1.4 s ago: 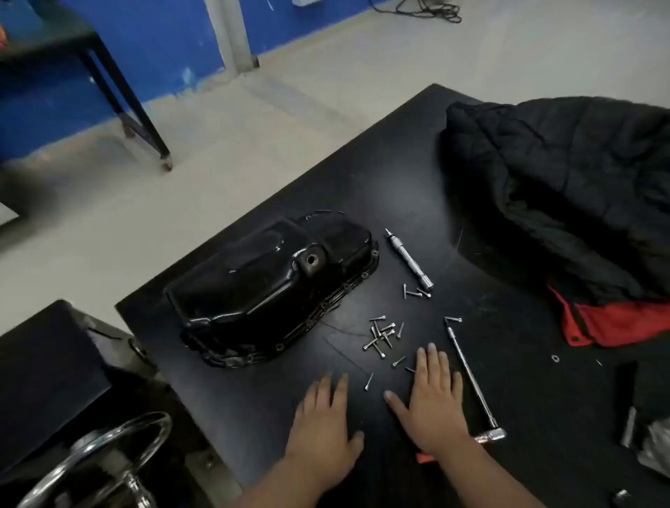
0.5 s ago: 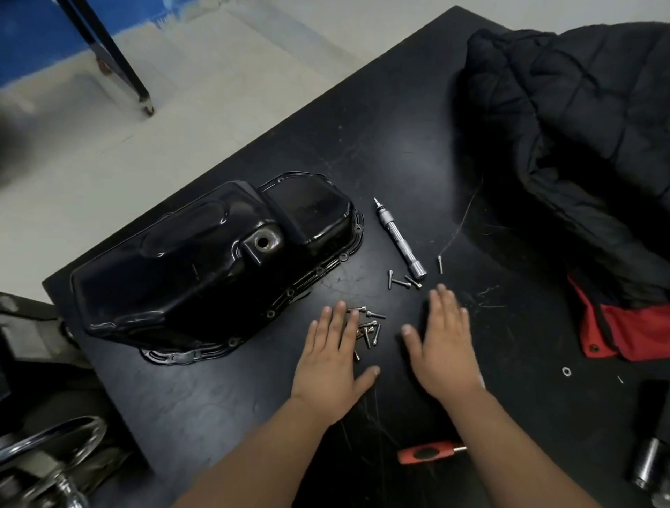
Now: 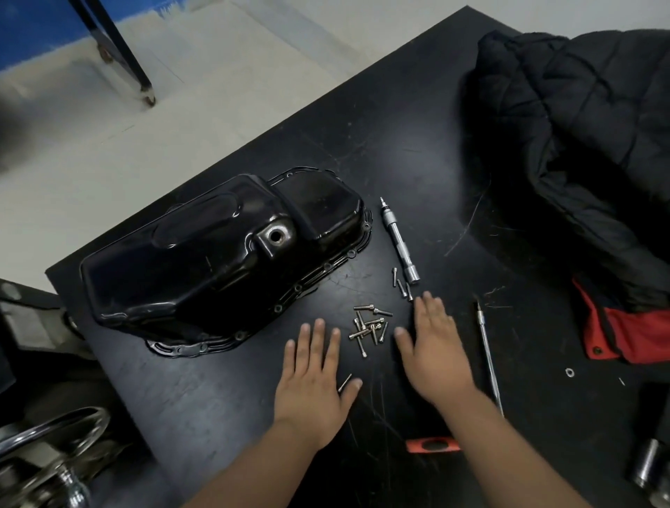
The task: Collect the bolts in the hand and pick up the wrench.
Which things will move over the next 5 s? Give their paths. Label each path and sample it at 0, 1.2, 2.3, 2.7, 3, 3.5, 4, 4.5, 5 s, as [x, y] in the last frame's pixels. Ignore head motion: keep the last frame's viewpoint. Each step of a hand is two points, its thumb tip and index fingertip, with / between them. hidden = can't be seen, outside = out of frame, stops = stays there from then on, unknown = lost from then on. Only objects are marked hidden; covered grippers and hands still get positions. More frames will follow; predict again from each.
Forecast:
bunch of small silver bolts: [370, 327] [318, 328] [389, 326] [344, 359] [285, 390] [251, 355] [246, 368] [240, 385] [266, 355]
left hand: [357, 374]/[331, 330] [309, 365]/[305, 324] [323, 343]/[297, 349] [281, 342]/[300, 360] [288, 368]/[286, 361] [258, 337]/[244, 375] [275, 329]/[263, 324] [232, 375]/[237, 382] [270, 343]/[256, 370]
right hand: [399, 327]/[421, 294] [310, 352]/[306, 317] [383, 289]/[383, 311] [343, 318]/[326, 340] [247, 387]/[246, 374] [317, 359]/[332, 334] [318, 349]/[323, 349] [337, 326]/[334, 326] [359, 340]/[353, 335]

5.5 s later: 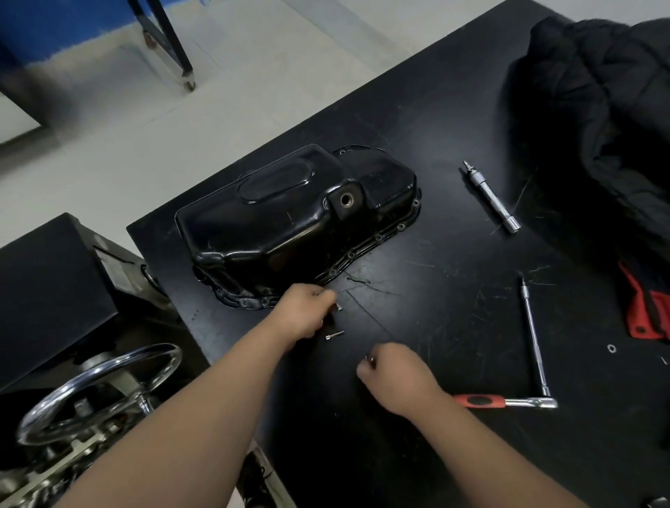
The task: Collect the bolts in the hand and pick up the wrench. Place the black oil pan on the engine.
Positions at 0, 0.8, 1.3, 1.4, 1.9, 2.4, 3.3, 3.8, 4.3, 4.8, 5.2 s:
bunch of small silver bolts: hidden hidden [296, 346] [292, 346] [251, 320] [302, 328] [172, 256] hidden hidden hidden hidden
red-handled ratchet wrench with extension: [534, 402] [534, 402] [534, 402] [534, 402] [534, 402] [532, 393] [340, 129] [301, 175] hidden hidden hidden
black oil pan: [299, 223] [299, 223] [299, 223] [299, 223] [299, 223] [299, 223] [298, 227] [286, 248] outside outside outside
left hand: [331, 295]/[329, 310] [337, 314]/[345, 312] [288, 309]/[304, 316] [288, 307]/[298, 318] [243, 276]/[241, 303] [307, 282]/[318, 301] [141, 239]/[157, 241] [124, 247]/[131, 247] outside outside outside
right hand: [363, 359]/[369, 372] [317, 328]/[296, 315] [334, 333]/[336, 327] [335, 319]/[333, 320] [349, 200]/[339, 198] [535, 388]/[561, 378] [354, 135]/[345, 132] [356, 169]/[352, 170] outside outside outside

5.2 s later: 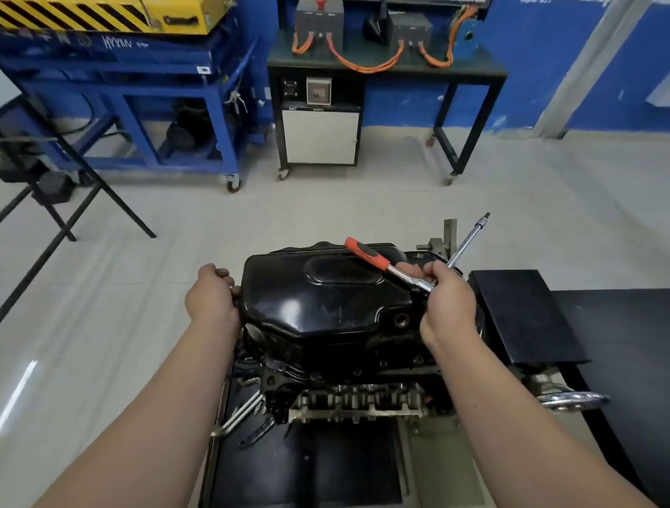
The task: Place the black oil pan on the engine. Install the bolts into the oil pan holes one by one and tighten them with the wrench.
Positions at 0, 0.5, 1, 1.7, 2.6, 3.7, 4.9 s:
bunch of small silver bolts: hidden hidden hidden [256, 395] [474, 383] [494, 373] [428, 314]
red-handled ratchet wrench with extension: [423, 284] [414, 294] [414, 292] [436, 288] [517, 347] [562, 321] outside
left hand: [218, 270]/[225, 275] [211, 264]/[217, 270] [206, 270]/[214, 276] [257, 371]/[265, 377] [463, 327]/[493, 357] [497, 324]/[506, 362] [411, 267]/[434, 272]
right hand: [425, 267]/[422, 269] [418, 278]/[414, 276] [421, 274]/[416, 274] [440, 256]/[431, 256] [481, 354]/[494, 366] [513, 332]/[516, 343] [589, 327]/[602, 325]

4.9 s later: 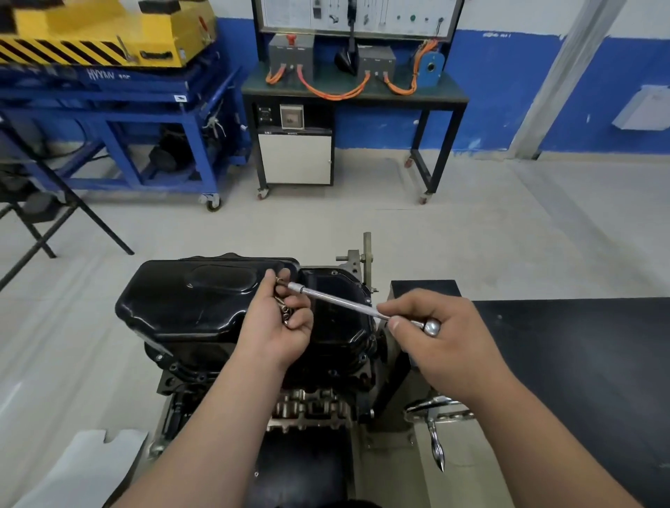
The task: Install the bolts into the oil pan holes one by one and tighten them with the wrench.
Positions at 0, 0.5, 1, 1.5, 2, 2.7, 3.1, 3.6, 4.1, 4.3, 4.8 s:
bunch of small silver bolts: [285, 311] [295, 336] [355, 377] [373, 389] [371, 385] [365, 380] [366, 376] [371, 376] [371, 375] [370, 377] [365, 376]
red-handled ratchet wrench with extension: [385, 316] [392, 338] [426, 351] [420, 347] [399, 334] [377, 321] [403, 328] [390, 334] [400, 328] [382, 312] [373, 314]
left hand: [274, 269]/[288, 273] [289, 290]/[302, 303] [347, 337]/[356, 350] [371, 355]/[376, 361] [369, 352]/[373, 358] [367, 353]/[369, 357] [368, 351]/[371, 352] [369, 349]/[372, 350] [367, 350]/[372, 351] [367, 350]/[373, 350] [367, 347]/[376, 344]
right hand: [385, 317]/[374, 312] [391, 341]/[380, 339] [417, 346]/[426, 348] [417, 345]/[404, 333] [393, 328]/[384, 320] [371, 326]/[363, 308] [369, 310]/[392, 309] [379, 320]/[365, 309] [389, 324]/[373, 303] [386, 318]/[368, 304] [378, 306]/[372, 303]

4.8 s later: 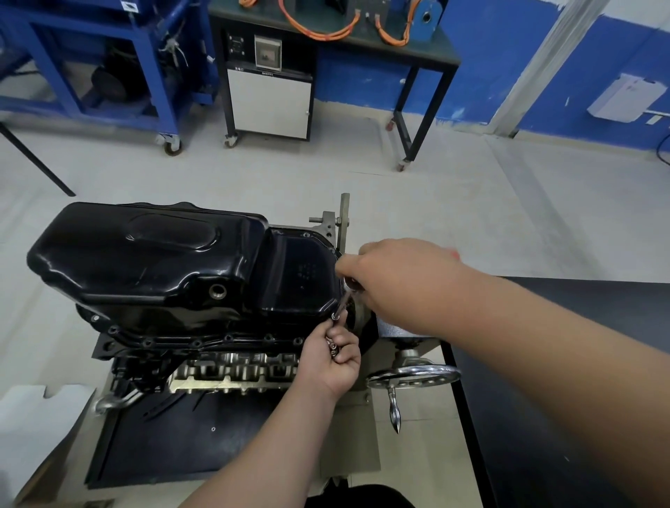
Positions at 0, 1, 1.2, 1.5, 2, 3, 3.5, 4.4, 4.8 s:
bunch of small silver bolts: [333, 348] [339, 287] [337, 289] [338, 293] [339, 290] [344, 296] [340, 294] [338, 299] [338, 293]
red-handled ratchet wrench with extension: [351, 286] [373, 296] [358, 265] [356, 269] [354, 264] [361, 270] [378, 311] [353, 268] [349, 263]
left hand: [338, 317]/[348, 315] [357, 279]/[356, 281] [356, 285]/[343, 286] [357, 287]/[338, 299] [356, 287]/[340, 295] [355, 293]/[337, 306] [352, 289]/[342, 300] [352, 292]/[338, 299] [354, 292]/[342, 293]
right hand: [357, 277]/[350, 273] [342, 260]/[379, 263] [363, 261]/[361, 265] [349, 270]/[369, 269] [345, 267]/[371, 268] [348, 273]/[373, 270] [342, 264]/[374, 273] [344, 273]/[364, 267] [343, 269]/[364, 267]

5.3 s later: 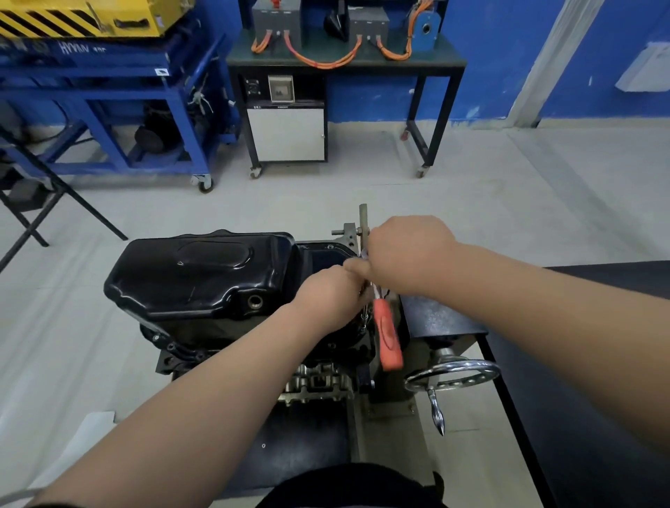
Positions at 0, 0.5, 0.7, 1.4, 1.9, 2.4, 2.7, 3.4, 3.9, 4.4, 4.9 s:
red-handled ratchet wrench with extension: [375, 289] [388, 269] [385, 259] [383, 264] [387, 297] [382, 266] [376, 270] [390, 287] [375, 265] [372, 268] [379, 268]
left hand: [374, 281]/[362, 277] [384, 290]/[370, 289] [381, 294]/[362, 291] [382, 292]/[361, 294] [380, 288]/[365, 292] [379, 290]/[366, 292] [378, 289]/[361, 302] [373, 286]/[360, 301] [382, 280]/[358, 298] [376, 287]/[359, 298] [382, 292]/[359, 298]
right hand: [351, 256]/[388, 258] [383, 269]/[390, 264] [371, 268]/[399, 260] [377, 270]/[384, 259] [358, 267]/[366, 247] [373, 273]/[352, 245] [364, 280]/[360, 254] [357, 279]/[361, 249] [371, 268]/[384, 263] [375, 266]/[381, 267] [376, 272]/[377, 263]

